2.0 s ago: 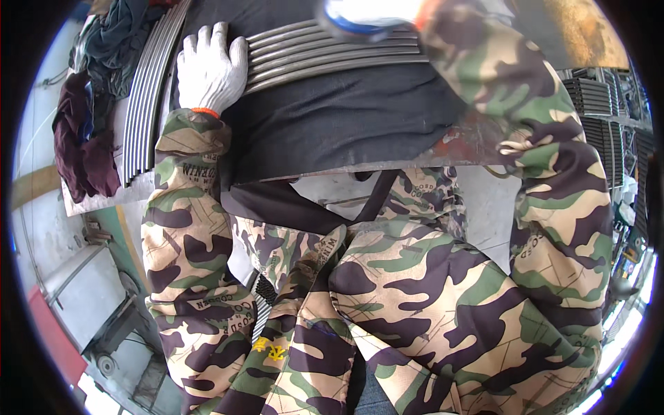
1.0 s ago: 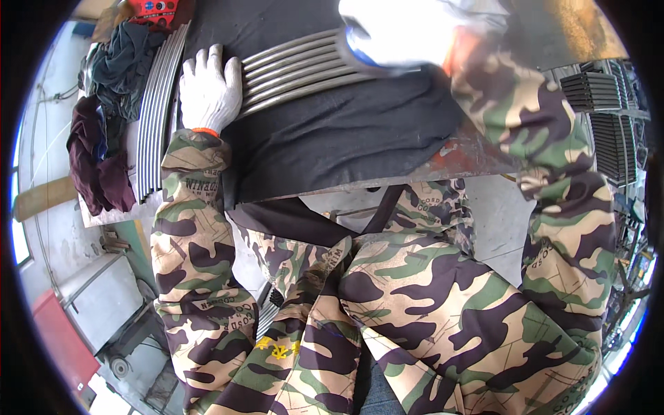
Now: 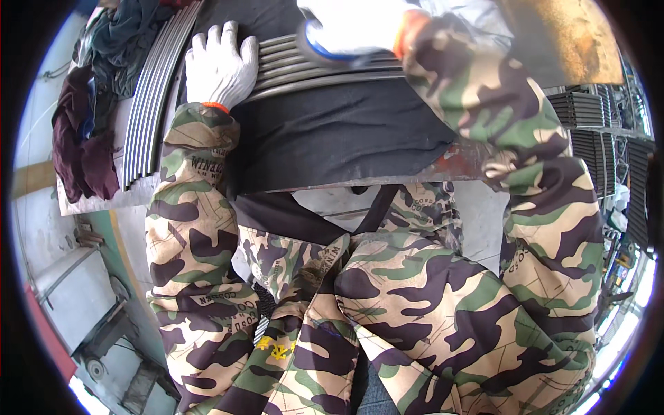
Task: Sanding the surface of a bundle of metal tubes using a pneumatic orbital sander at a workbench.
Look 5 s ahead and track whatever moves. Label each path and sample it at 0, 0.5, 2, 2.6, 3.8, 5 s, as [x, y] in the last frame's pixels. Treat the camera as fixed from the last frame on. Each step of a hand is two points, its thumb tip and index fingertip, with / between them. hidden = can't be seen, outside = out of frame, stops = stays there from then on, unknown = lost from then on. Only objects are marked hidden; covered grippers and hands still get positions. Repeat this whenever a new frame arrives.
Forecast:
blue pneumatic orbital sander: [334, 44] [376, 29] [379, 40] [355, 37] [292, 46] [372, 26]
bundle of curved metal tubes: [317, 64] [316, 61] [313, 61] [313, 68] [303, 78] [312, 63]
left hand: [248, 44]/[241, 32] [241, 49]/[237, 40] [239, 58]/[227, 40] [240, 60]/[225, 43] [223, 65]/[219, 56] [228, 59]/[225, 51]
right hand: [315, 12]/[320, 4] [359, 3]/outside [368, 9]/[372, 0] [336, 8]/outside [278, 25]/[277, 16] [357, 3]/outside

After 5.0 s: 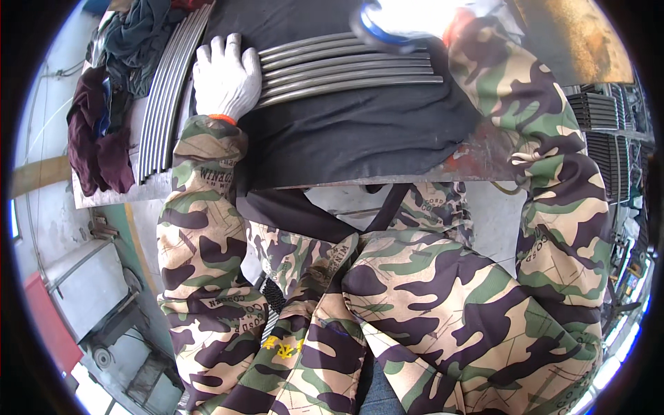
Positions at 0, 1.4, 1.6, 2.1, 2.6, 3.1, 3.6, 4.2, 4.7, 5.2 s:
blue pneumatic orbital sander: [386, 27] [379, 45] [373, 29] [341, 26] [351, 46] [350, 51] [367, 35] [370, 39] [349, 38] [347, 48]
bundle of curved metal tubes: [328, 63] [324, 65] [322, 64] [322, 65] [326, 68] [314, 64] [325, 59] [328, 59] [322, 58] [313, 57]
left hand: [246, 58]/[243, 50] [248, 49]/[243, 40] [250, 45]/[244, 36] [251, 45]/[246, 36] [255, 41]/[247, 29] [248, 41]/[244, 33] [288, 66]/[270, 37] [286, 60]/[270, 32] [283, 49]/[265, 27] [286, 44]/[268, 23]
right hand: [370, 5]/outside [365, 19]/[370, 9] [356, 5]/outside [321, 10]/[323, 1] [329, 19]/[331, 9] [337, 21]/[341, 12] [350, 12]/[353, 4] [356, 15]/[357, 6] [332, 15]/[334, 4] [330, 18]/[334, 9]

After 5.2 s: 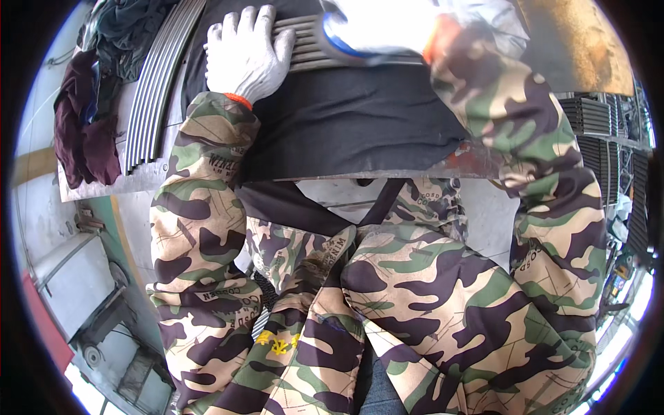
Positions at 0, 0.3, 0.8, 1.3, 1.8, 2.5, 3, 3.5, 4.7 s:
blue pneumatic orbital sander: [354, 38] [360, 41] [357, 29] [381, 30] [359, 42] [403, 23] [387, 20] [348, 22] [398, 43]
bundle of curved metal tubes: [316, 46] [323, 46] [337, 48] [331, 40] [320, 44] [330, 44] [326, 47] [312, 55] [330, 48]
left hand: [289, 31]/[272, 9] [293, 31]/[278, 9] [291, 30]/[276, 10] [277, 29]/[262, 10] [275, 29]/[263, 8] [274, 31]/[259, 13] [275, 36]/[251, 12] [276, 40]/[253, 16] [270, 33]/[252, 13]
right hand: [338, 6]/outside [346, 7]/outside [340, 5]/outside [367, 4]/outside [344, 9]/outside outside outside [326, 0]/outside [389, 18]/[381, 4]

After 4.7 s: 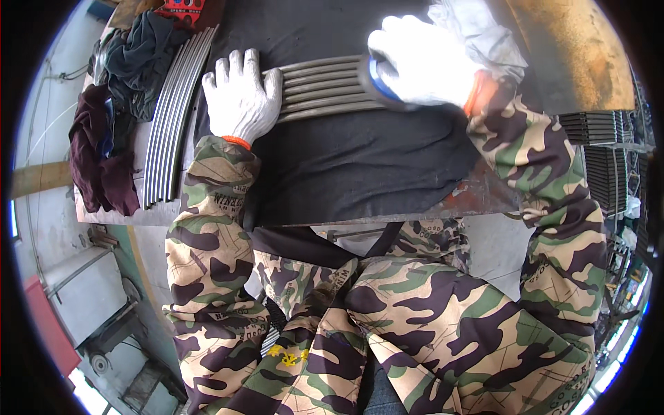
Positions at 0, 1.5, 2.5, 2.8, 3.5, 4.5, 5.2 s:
blue pneumatic orbital sander: [392, 81] [342, 63] [414, 78] [410, 80] [359, 61] [410, 75] [349, 98]
bundle of curved metal tubes: [328, 86] [306, 89] [321, 90] [316, 88] [320, 82] [328, 91] [307, 103]
left hand: [270, 73]/[251, 53] [272, 75]/[250, 52] [268, 74]/[245, 53] [262, 79]/[239, 57] [264, 65]/[242, 48] [258, 82]/[242, 58] [253, 101]/[236, 75]
right hand: [383, 56]/[374, 42] [323, 51]/[322, 40] [406, 65]/[406, 53] [401, 66]/[399, 54] [347, 49]/[345, 38] [404, 61]/[402, 50] [338, 77]/[332, 63]

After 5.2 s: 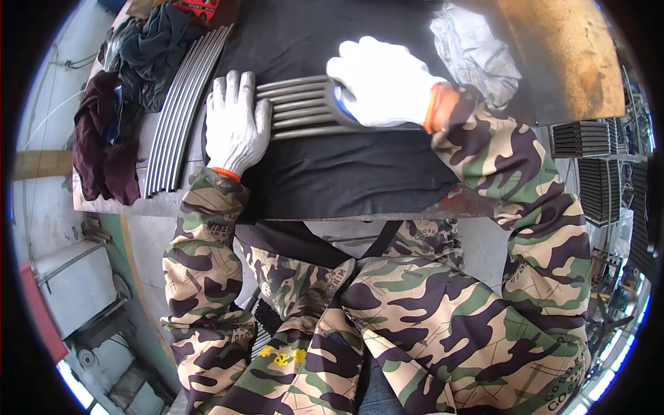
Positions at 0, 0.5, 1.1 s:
blue pneumatic orbital sander: [358, 102] [379, 60] [511, 145]
bundle of curved metal tubes: [316, 106] [333, 94] [335, 92]
left hand: [266, 100]/[251, 73] [275, 80]/[260, 60] [277, 131]/[259, 79]
right hand: [349, 81]/[345, 69] [373, 42]/[370, 28] [512, 140]/[515, 131]

